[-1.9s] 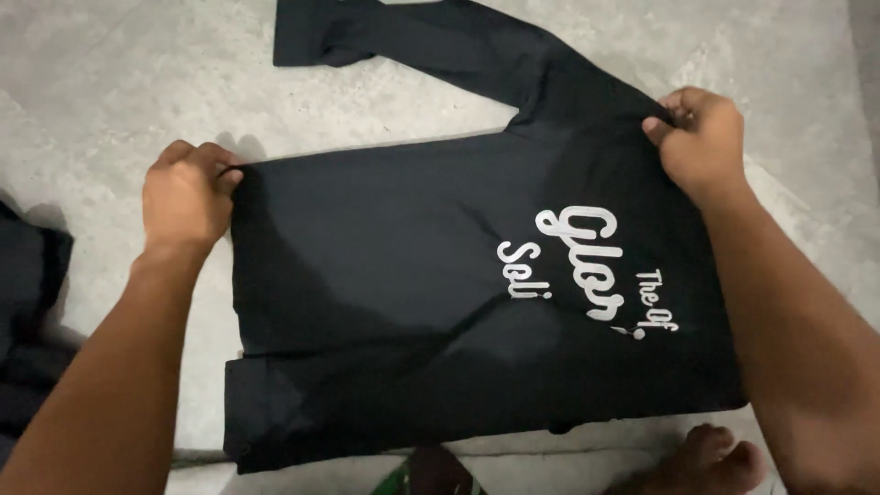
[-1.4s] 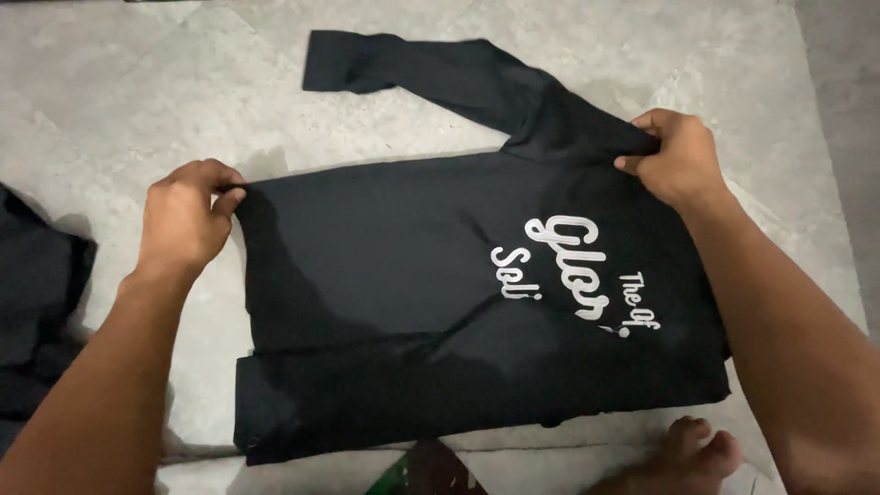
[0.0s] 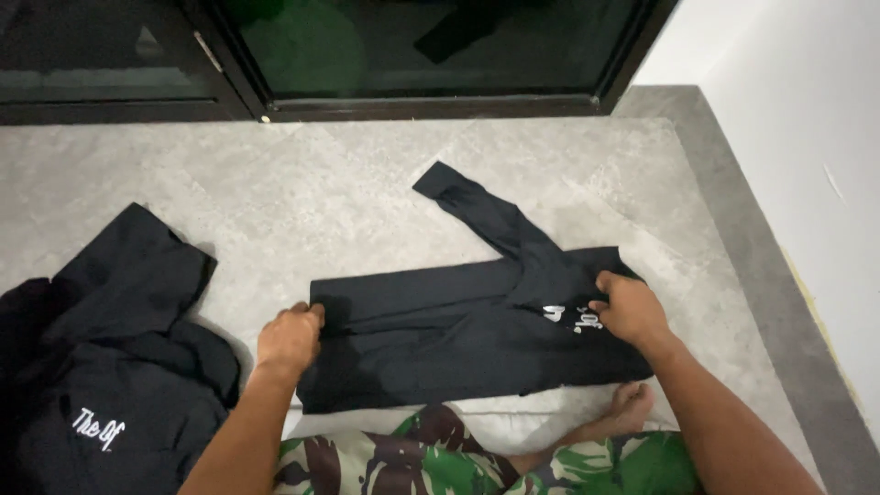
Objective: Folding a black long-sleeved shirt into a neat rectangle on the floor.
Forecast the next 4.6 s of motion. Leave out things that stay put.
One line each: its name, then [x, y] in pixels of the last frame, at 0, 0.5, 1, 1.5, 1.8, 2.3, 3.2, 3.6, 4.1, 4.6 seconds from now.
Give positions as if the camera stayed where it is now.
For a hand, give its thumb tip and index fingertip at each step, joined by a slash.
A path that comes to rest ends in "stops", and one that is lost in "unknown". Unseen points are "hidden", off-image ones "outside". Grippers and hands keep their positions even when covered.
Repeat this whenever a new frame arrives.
black long-sleeved shirt with white lettering: [474, 327] [481, 325] [483, 335] [482, 331] [485, 330] [486, 334] [491, 338] [487, 336] [480, 333] [487, 327]
left hand: [315, 337]/[318, 318] [419, 308]/[402, 275] [524, 306]/[506, 266] [518, 312]/[502, 280] [515, 316]/[499, 285] [520, 320]/[505, 288] [503, 325]/[491, 291] [420, 310]/[405, 271] [413, 298]/[393, 270] [403, 265]/[391, 281]
right hand: [593, 305]/[600, 296] [575, 275]/[584, 261] [554, 265]/[562, 253] [527, 284]/[519, 268] [560, 321]/[542, 316] [596, 272]/[627, 252] [541, 298]/[551, 266] [562, 292]/[587, 263] [514, 292]/[522, 278] [470, 341]/[443, 337]

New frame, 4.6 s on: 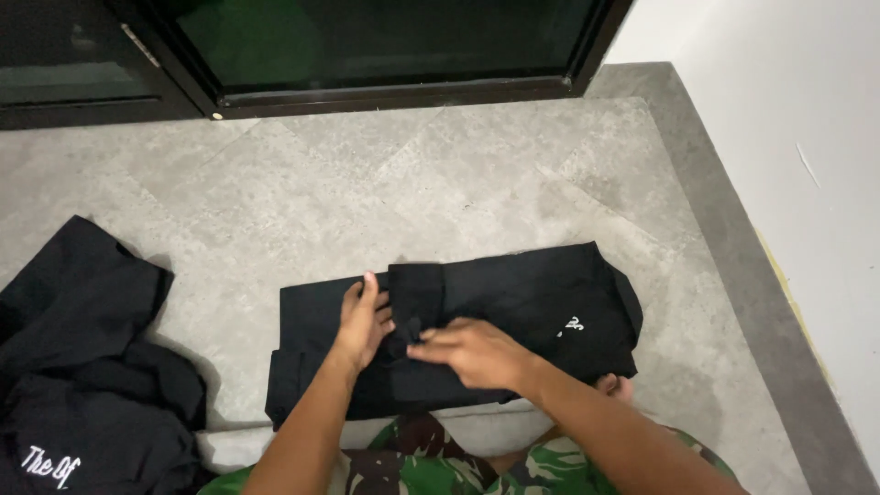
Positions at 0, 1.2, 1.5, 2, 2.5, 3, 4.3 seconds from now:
left hand: [369, 270]/[360, 285] [306, 292]/[317, 273] [342, 321]/[314, 297] [314, 304]/[301, 294] [312, 294]/[311, 296] [310, 324]/[290, 315] [385, 315]/[354, 283]
right hand: [442, 350]/[413, 347] [530, 285]/[528, 279] [527, 276]/[525, 272] [453, 343]/[456, 305] [466, 334]/[463, 331] [538, 280]/[543, 255] [540, 274]/[573, 253]

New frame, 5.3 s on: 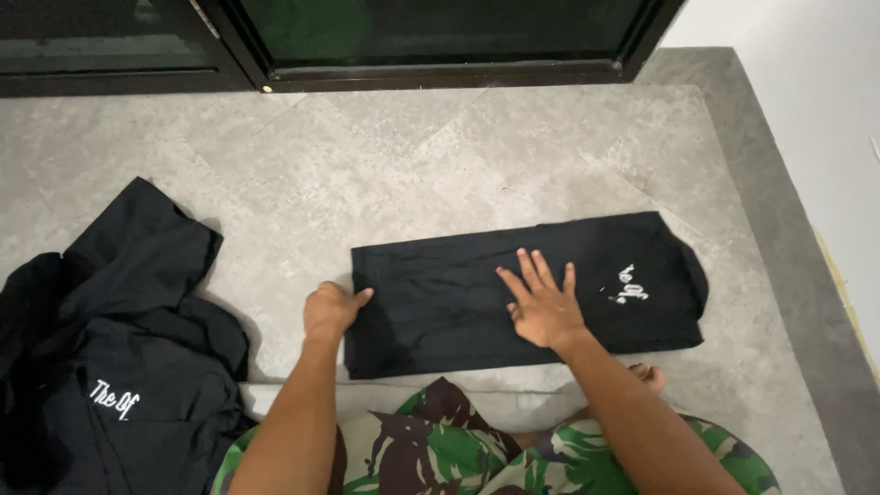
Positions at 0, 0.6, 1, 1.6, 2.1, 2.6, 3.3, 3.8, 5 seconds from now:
black long-sleeved shirt with white lettering: [523, 296] [532, 296] [536, 297] [536, 296] [537, 296] [535, 295] [529, 295] [549, 294] [556, 291]
left hand: [373, 292]/[345, 301] [384, 296]/[363, 294] [390, 297]/[364, 292] [396, 291]/[363, 269] [395, 289]/[377, 274] [383, 289]/[363, 299] [375, 281]/[363, 266] [446, 291]/[438, 273] [442, 303]/[441, 295]
right hand: [513, 308]/[502, 272] [431, 338]/[437, 300] [426, 334]/[432, 300] [425, 334]/[431, 298] [425, 335]/[431, 297] [427, 336]/[431, 298] [428, 324]/[426, 289] [445, 282]/[455, 285] [471, 292]/[467, 282]

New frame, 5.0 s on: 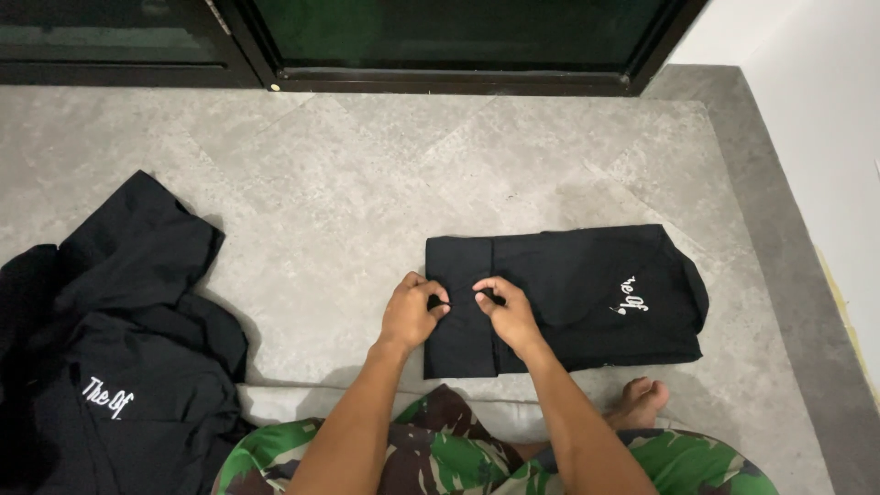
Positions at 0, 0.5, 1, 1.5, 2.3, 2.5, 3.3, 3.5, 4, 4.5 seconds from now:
black long-sleeved shirt with white lettering: [564, 300] [565, 301] [567, 299] [569, 300] [559, 304] [557, 304] [559, 303] [559, 304] [533, 306] [506, 307]
left hand: [448, 308]/[447, 300] [464, 299]/[463, 295] [459, 312]/[446, 284] [446, 298]/[434, 295] [448, 301]/[431, 297] [442, 287]/[431, 295] [442, 289]/[428, 292] [445, 291]/[431, 293] [419, 284]/[401, 285] [409, 275]/[390, 270]
right hand: [478, 298]/[474, 287] [488, 283]/[472, 282] [480, 294]/[475, 284] [488, 297]/[496, 282] [450, 307]/[460, 270] [462, 300]/[484, 274] [475, 290]/[481, 293] [483, 295]/[488, 296] [437, 317]/[439, 288] [433, 301]/[423, 282]

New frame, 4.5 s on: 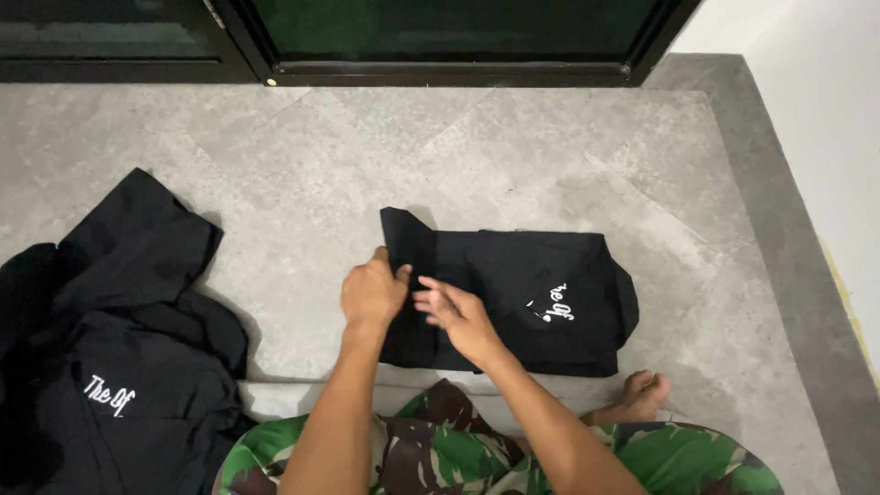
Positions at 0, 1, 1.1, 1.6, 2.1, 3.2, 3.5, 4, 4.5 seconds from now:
black long-sleeved shirt with white lettering: [506, 300] [529, 302] [526, 304] [515, 301] [489, 300] [474, 300] [474, 298] [475, 299] [480, 294]
left hand: [407, 268]/[389, 263] [448, 287]/[449, 290] [462, 279]/[455, 285] [468, 274]/[458, 275] [447, 281]/[437, 273] [429, 275]/[400, 259] [461, 274]/[455, 242] [485, 272]/[464, 232] [531, 234]/[523, 235]
right hand: [433, 294]/[422, 276] [490, 291]/[485, 278] [484, 295]/[477, 281] [493, 296]/[482, 281] [522, 290]/[544, 276] [463, 311]/[479, 271] [450, 323]/[466, 285] [444, 325]/[467, 289] [447, 319]/[473, 274]

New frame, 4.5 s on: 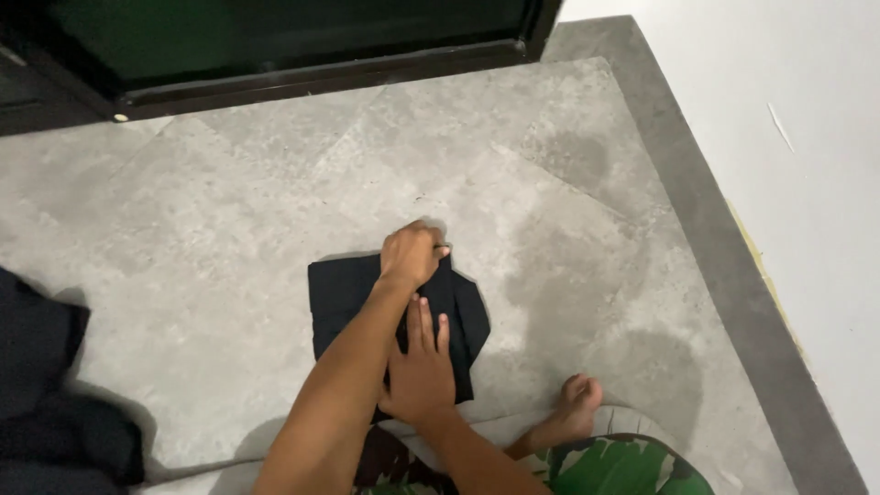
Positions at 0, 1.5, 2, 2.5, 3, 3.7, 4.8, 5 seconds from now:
black long-sleeved shirt with white lettering: [396, 327] [389, 333] [384, 342] [372, 345] [370, 319] [395, 352] [402, 338] [401, 342]
left hand: [445, 246]/[438, 247] [339, 378]/[315, 360] [377, 416]/[384, 382] [401, 419]/[392, 363] [367, 363]/[361, 340] [336, 379]/[354, 369] [335, 369]/[309, 349] [317, 343]/[308, 334]
right hand: [358, 370]/[379, 312] [461, 367]/[476, 374] [447, 380]/[471, 375] [417, 375]/[433, 359] [475, 346]/[470, 336] [465, 347]/[466, 302] [483, 333]/[487, 314] [477, 317]/[481, 299]

